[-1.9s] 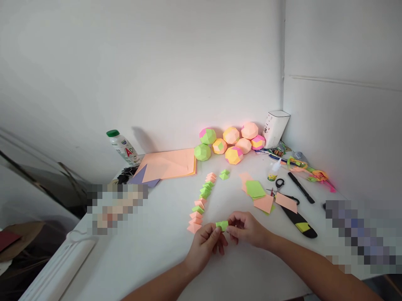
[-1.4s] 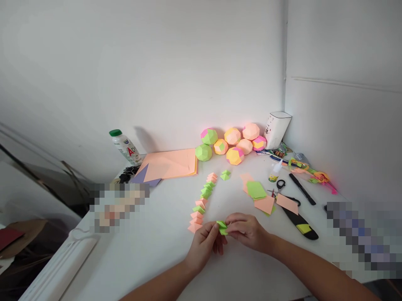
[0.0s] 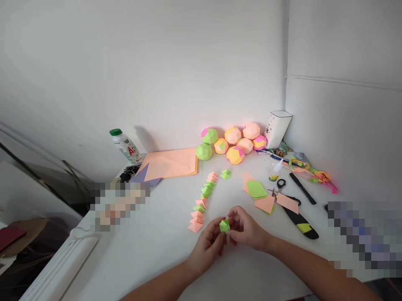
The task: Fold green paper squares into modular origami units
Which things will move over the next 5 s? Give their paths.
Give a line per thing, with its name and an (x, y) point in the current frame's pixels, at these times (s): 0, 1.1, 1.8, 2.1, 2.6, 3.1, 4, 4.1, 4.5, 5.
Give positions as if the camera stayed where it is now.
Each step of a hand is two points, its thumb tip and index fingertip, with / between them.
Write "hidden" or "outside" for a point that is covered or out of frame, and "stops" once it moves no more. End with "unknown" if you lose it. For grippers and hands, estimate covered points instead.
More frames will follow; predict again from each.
green folded origami unit: (224, 226) (222, 229) (225, 232) (224, 227) (224, 225) (224, 227) (227, 231) (227, 231) (223, 230) (228, 199)
left hand: (226, 231)/(228, 221) (227, 233)/(227, 224) (225, 230)/(220, 244) (226, 229)/(223, 241) (225, 232)/(225, 241) (229, 235)/(230, 243) (225, 230)/(220, 246) (224, 228)/(219, 246) (221, 222)/(222, 232) (219, 221)/(221, 227)
right hand: (225, 234)/(230, 220) (227, 231)/(229, 231) (228, 243)/(227, 245) (229, 239)/(226, 240) (228, 233)/(229, 231) (228, 232)/(230, 230) (232, 230)/(225, 229) (231, 228)/(225, 231) (229, 229)/(230, 231) (233, 197)/(235, 200)

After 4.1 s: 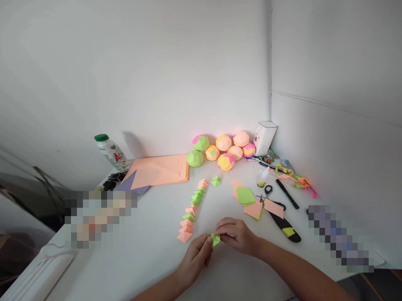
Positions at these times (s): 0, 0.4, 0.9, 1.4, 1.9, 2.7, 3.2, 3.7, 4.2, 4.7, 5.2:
green folded origami unit: (215, 239) (212, 238) (217, 206) (214, 185) stops
green paper square: (246, 196) (246, 196) (246, 196) (246, 196) (240, 191) (212, 234) (206, 241) (206, 239) stops
left hand: (213, 236)/(207, 255) (210, 230)/(211, 240) (208, 229)/(210, 235) (212, 233)/(214, 239) (214, 235)/(216, 241) (213, 234)/(221, 242) (217, 233)/(214, 239) (216, 236)/(215, 242) (216, 237)/(215, 241) (215, 235)/(214, 236) (215, 236)/(214, 236)
right hand: (220, 236)/(214, 239) (217, 236)/(218, 239) (222, 204)/(224, 207) (220, 184)/(218, 187) (243, 203)/(238, 192) (215, 244)/(217, 252) (216, 240)/(220, 245) (217, 228)/(224, 245) (220, 222)/(224, 237) (225, 229)/(225, 232) (227, 217)/(225, 211)

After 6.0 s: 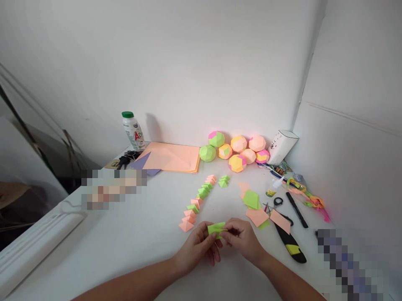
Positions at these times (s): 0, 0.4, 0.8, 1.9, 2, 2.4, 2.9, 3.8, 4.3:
left hand: (219, 231)/(216, 234) (219, 234)/(219, 240) (219, 233)/(220, 240) (221, 237)/(219, 245) (222, 237)/(219, 245) (222, 238)/(219, 244) (222, 238)/(217, 246) (220, 238)/(214, 244) (223, 241)/(217, 245)
right hand: (221, 233)/(222, 239) (221, 231)/(218, 234) (222, 230)/(220, 230) (223, 229)/(222, 221) (223, 229)/(222, 222) (223, 229)/(222, 223) (222, 233)/(219, 222) (231, 232)/(226, 214) (222, 244)/(217, 225)

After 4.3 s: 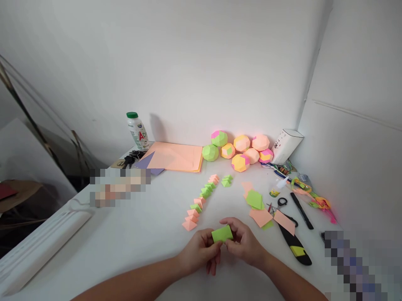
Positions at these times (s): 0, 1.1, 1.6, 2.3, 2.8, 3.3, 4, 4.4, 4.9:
left hand: (226, 241)/(220, 245) (217, 227)/(219, 235) (221, 232)/(221, 234) (226, 236)/(222, 241) (219, 226)/(219, 237) (221, 229)/(220, 241) (224, 235)/(220, 241) (224, 237)/(222, 243) (225, 238)/(224, 247)
right hand: (225, 244)/(220, 225) (225, 242)/(217, 228) (227, 231)/(220, 230) (228, 229)/(229, 230) (223, 248)/(222, 240) (223, 237)/(224, 241) (225, 234)/(228, 241) (223, 235)/(227, 238) (223, 233)/(226, 236)

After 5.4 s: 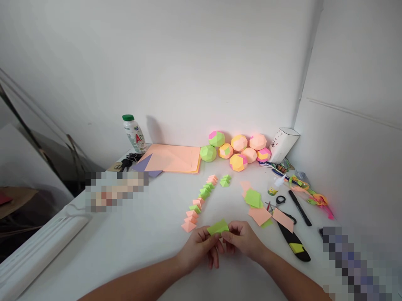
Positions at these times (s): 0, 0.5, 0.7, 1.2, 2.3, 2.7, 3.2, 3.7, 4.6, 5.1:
green paper square: (218, 227) (218, 233) (219, 236) (217, 230) (218, 223) (224, 231) (224, 243) (222, 226) (220, 231) (219, 232)
left hand: (222, 232)/(221, 247) (224, 239)/(221, 250) (224, 241)/(220, 248) (224, 236)/(221, 245) (218, 228)/(205, 230) (220, 236)/(222, 233) (221, 237)/(216, 239) (217, 224)/(217, 231) (217, 225)/(220, 239) (222, 232)/(220, 239)
right hand: (221, 233)/(227, 240) (223, 244)/(223, 244) (227, 245)/(225, 245) (222, 237)/(225, 240) (228, 227)/(232, 232) (228, 232)/(227, 232) (221, 238)/(229, 241) (230, 228)/(231, 233) (221, 234)/(225, 240) (222, 232)/(226, 237)

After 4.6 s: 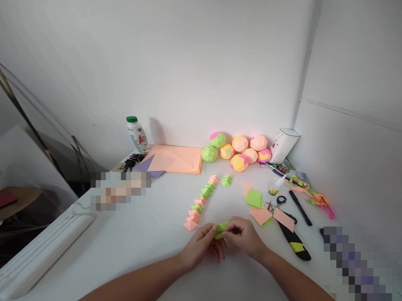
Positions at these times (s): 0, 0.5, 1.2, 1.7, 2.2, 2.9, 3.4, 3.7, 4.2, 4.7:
left hand: (219, 224)/(221, 237) (224, 230)/(221, 237) (220, 225)/(222, 238) (222, 228)/(222, 239) (225, 235)/(222, 241) (224, 233)/(222, 238) (224, 236)/(222, 236) (223, 234)/(223, 236) (223, 232)/(227, 242) (224, 237)/(220, 245)
right hand: (223, 233)/(227, 239) (224, 231)/(228, 236) (223, 231)/(227, 242) (224, 228)/(230, 241) (224, 227)/(232, 241) (223, 236)/(226, 243) (233, 232)/(237, 235) (227, 239)/(224, 232) (225, 234)/(226, 239) (225, 239)/(224, 244)

